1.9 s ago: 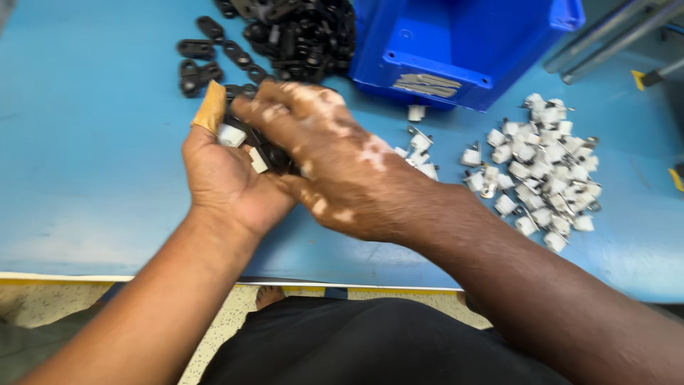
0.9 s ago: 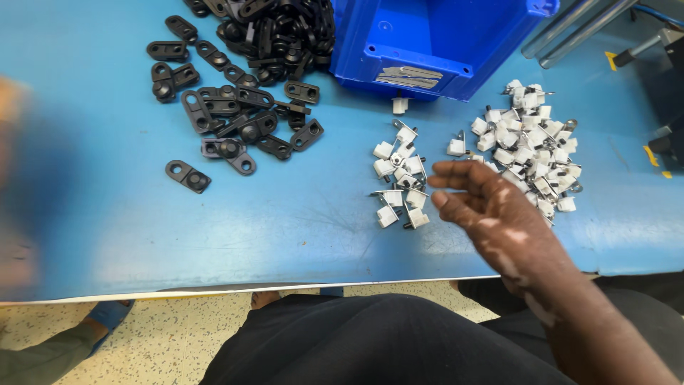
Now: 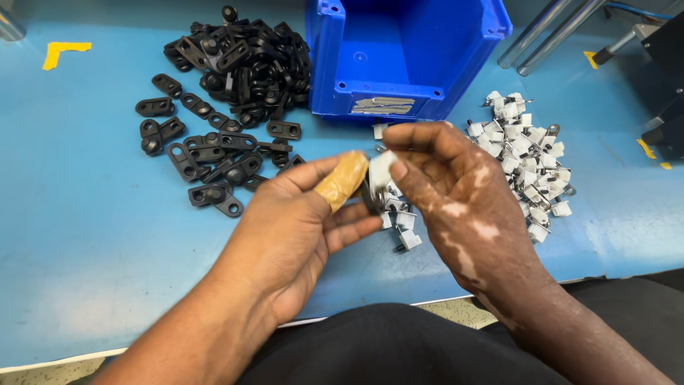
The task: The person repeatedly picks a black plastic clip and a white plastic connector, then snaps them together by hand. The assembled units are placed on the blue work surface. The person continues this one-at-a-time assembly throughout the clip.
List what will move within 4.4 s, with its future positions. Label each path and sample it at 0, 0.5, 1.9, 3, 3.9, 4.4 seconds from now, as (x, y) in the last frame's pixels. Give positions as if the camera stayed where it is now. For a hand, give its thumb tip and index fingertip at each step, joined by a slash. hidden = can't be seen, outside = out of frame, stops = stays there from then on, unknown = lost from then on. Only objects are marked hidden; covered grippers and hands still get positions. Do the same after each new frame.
black plastic clip: (369, 190) (370, 157) (433, 101) (421, 131) (412, 165) (355, 256)
white plastic connector: (383, 169) (411, 127) (469, 82) (445, 123) (422, 176) (369, 260)
left hand: (344, 175)/(365, 168) (346, 162)/(373, 148) (423, 88)/(422, 57) (432, 72)/(445, 0) (376, 192)/(372, 141) (304, 165)/(298, 142)
right hand: (391, 175)/(382, 161) (405, 151)/(410, 119) (450, 114)/(494, 73) (442, 147)/(459, 109) (394, 214)/(433, 177) (361, 231)/(364, 204)

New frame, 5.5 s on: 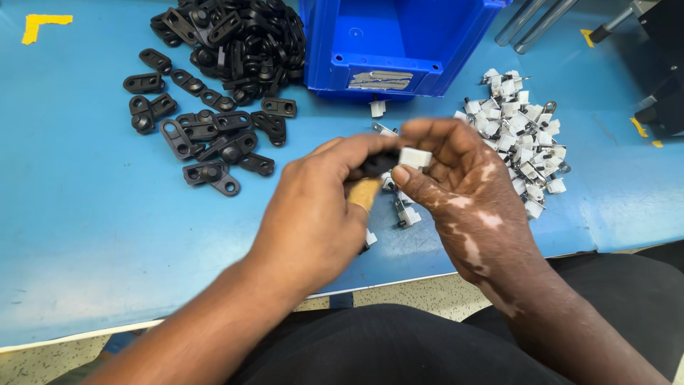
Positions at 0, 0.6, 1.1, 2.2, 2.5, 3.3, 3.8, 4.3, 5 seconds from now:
black plastic clip: (379, 164) (393, 169) (405, 138) (434, 74) (438, 111) (484, 47) (474, 66) (461, 88) hidden
white plastic connector: (415, 158) (413, 155) (428, 132) (463, 55) (498, 64) (561, 42) (434, 94) (471, 116) (374, 163)
left hand: (378, 180)/(393, 132) (357, 157)/(380, 154) (369, 130)/(396, 134) (414, 85)/(422, 34) (454, 63)/(470, 38) (436, 49)/(430, 9) (405, 65)/outside (401, 121)/(426, 55) (325, 108)/(325, 91)
right hand: (402, 176)/(412, 138) (409, 172)/(406, 134) (426, 144)/(425, 103) (459, 88)/(476, 39) (465, 90)/(534, 33) (503, 44)/(526, 40) (417, 104)/(441, 66) (403, 149)/(498, 84) (348, 194)/(378, 155)

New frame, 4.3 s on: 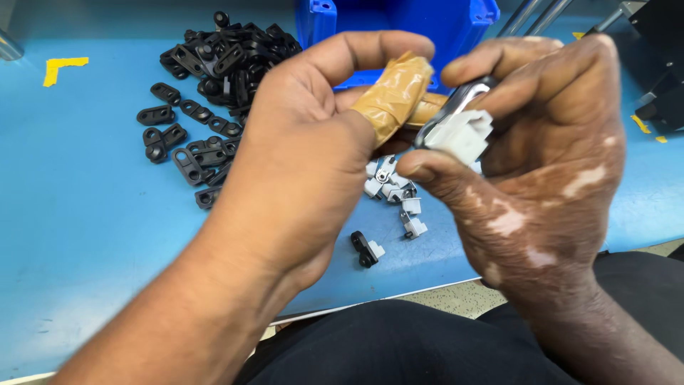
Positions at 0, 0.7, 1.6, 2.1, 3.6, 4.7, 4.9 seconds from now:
black plastic clip: (451, 111) hidden (326, 235) stops
white plastic connector: (462, 136) (377, 179) (325, 238) stops
black plastic clip: hidden hidden (310, 185) (371, 180) (421, 132) (442, 98) (435, 103)
white plastic connector: (415, 227) hidden (400, 214) (402, 150) (449, 96) (490, 97) (442, 108)
left hand: (399, 141)/(418, 78) (327, 129)/(326, 114) (301, 173)/(317, 167) (342, 177)/(362, 161) (402, 115)/(404, 88) (423, 85)/(421, 47) (407, 95)/(408, 52)
right hand: (401, 169)/(485, 104) (353, 210)/(381, 170) (400, 229)/(412, 214) (414, 175)/(409, 139) (434, 122)/(466, 76) (452, 96)/(460, 79) (427, 121)/(439, 87)

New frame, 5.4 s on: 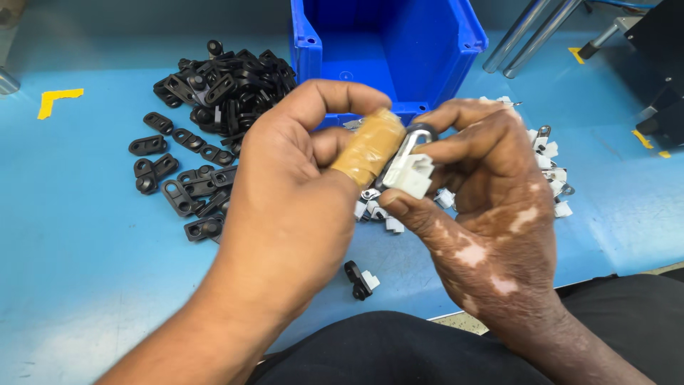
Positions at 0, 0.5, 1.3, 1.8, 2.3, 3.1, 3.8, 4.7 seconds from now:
black plastic clip: (404, 155) (421, 149) (362, 251) stops
white plastic connector: (410, 174) (425, 172) (366, 252) stops
black plastic clip: hidden hidden (279, 181) (272, 173) (322, 179) (349, 208) (358, 191) (401, 156)
white plastic connector: hidden hidden hidden hidden (400, 183) (387, 211) (382, 171) (415, 118)
left hand: (374, 161)/(383, 114) (374, 184)/(377, 129) (280, 196)/(282, 178) (277, 188)/(279, 162) (304, 181)/(312, 168) (323, 209)/(343, 189) (330, 195)/(350, 180) (378, 155)/(401, 101)
right hand: (384, 204)/(425, 153) (399, 200)/(436, 157) (372, 229)/(369, 213) (377, 200)/(390, 193) (406, 169)/(396, 170) (378, 200)/(380, 187) (382, 188)/(384, 160) (418, 143)/(420, 119)

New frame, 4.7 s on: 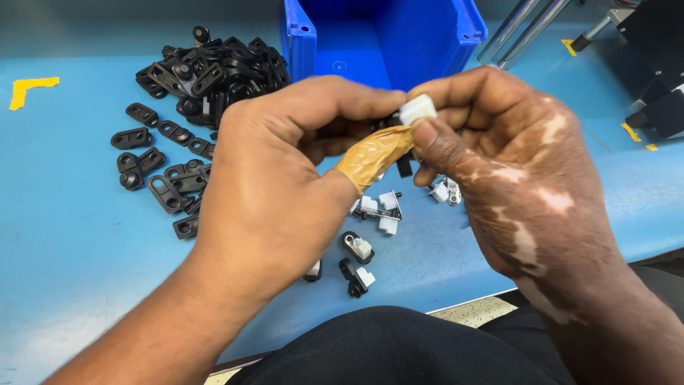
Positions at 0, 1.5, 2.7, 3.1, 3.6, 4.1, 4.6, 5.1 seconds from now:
black plastic clip: (401, 150) (426, 124) (414, 121) (333, 248) stops
white plastic connector: (417, 110) (492, 119) (422, 140) (335, 249) stops
black plastic clip: hidden hidden hidden (305, 180) (303, 190) (364, 163) (367, 158) (391, 153)
white plastic connector: (353, 182) (353, 182) (353, 182) (353, 182) (357, 197) (396, 139) (390, 147) (402, 116)
left hand: (377, 149)/(402, 92) (422, 101)/(414, 41) (351, 166)/(373, 105) (297, 189)/(300, 171) (294, 174)/(303, 163) (334, 150)/(358, 156) (341, 153)/(370, 151) (362, 135)/(378, 121)
right hand: (418, 136)/(419, 111) (444, 124)/(456, 106) (394, 172)/(447, 132) (342, 256)/(340, 227) (356, 209)/(357, 193) (401, 159)/(399, 123) (404, 162)/(394, 133) (410, 141)/(402, 110)

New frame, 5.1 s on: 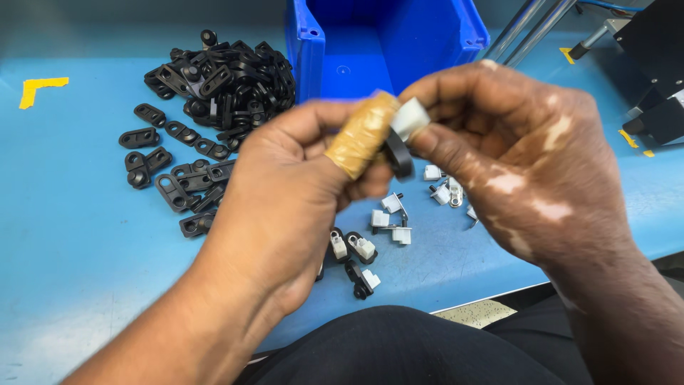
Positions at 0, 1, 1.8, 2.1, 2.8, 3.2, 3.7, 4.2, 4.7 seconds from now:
black plastic clip: (398, 153) (434, 144) (441, 130) (427, 160) (393, 179) (390, 174) (414, 145) hidden hidden
white plastic connector: (409, 118) (491, 94) (509, 145) (445, 178) (409, 194) (402, 198) (427, 145) hidden hidden
left hand: (370, 136)/(385, 122) (405, 122)/(411, 81) (412, 117)/(398, 64) (390, 124)/(385, 67) (341, 186)/(345, 109) (342, 197)/(362, 99) (337, 232)/(309, 178) (390, 286)/(366, 223) (375, 289)/(376, 249)
right hand: (416, 141)/(409, 111) (458, 115)/(504, 79) (457, 147)/(471, 130) (423, 208)/(463, 157) (389, 245)/(448, 175) (384, 241)/(445, 172) (407, 170)/(436, 138) (391, 228)/(380, 212) (375, 236)/(370, 204)

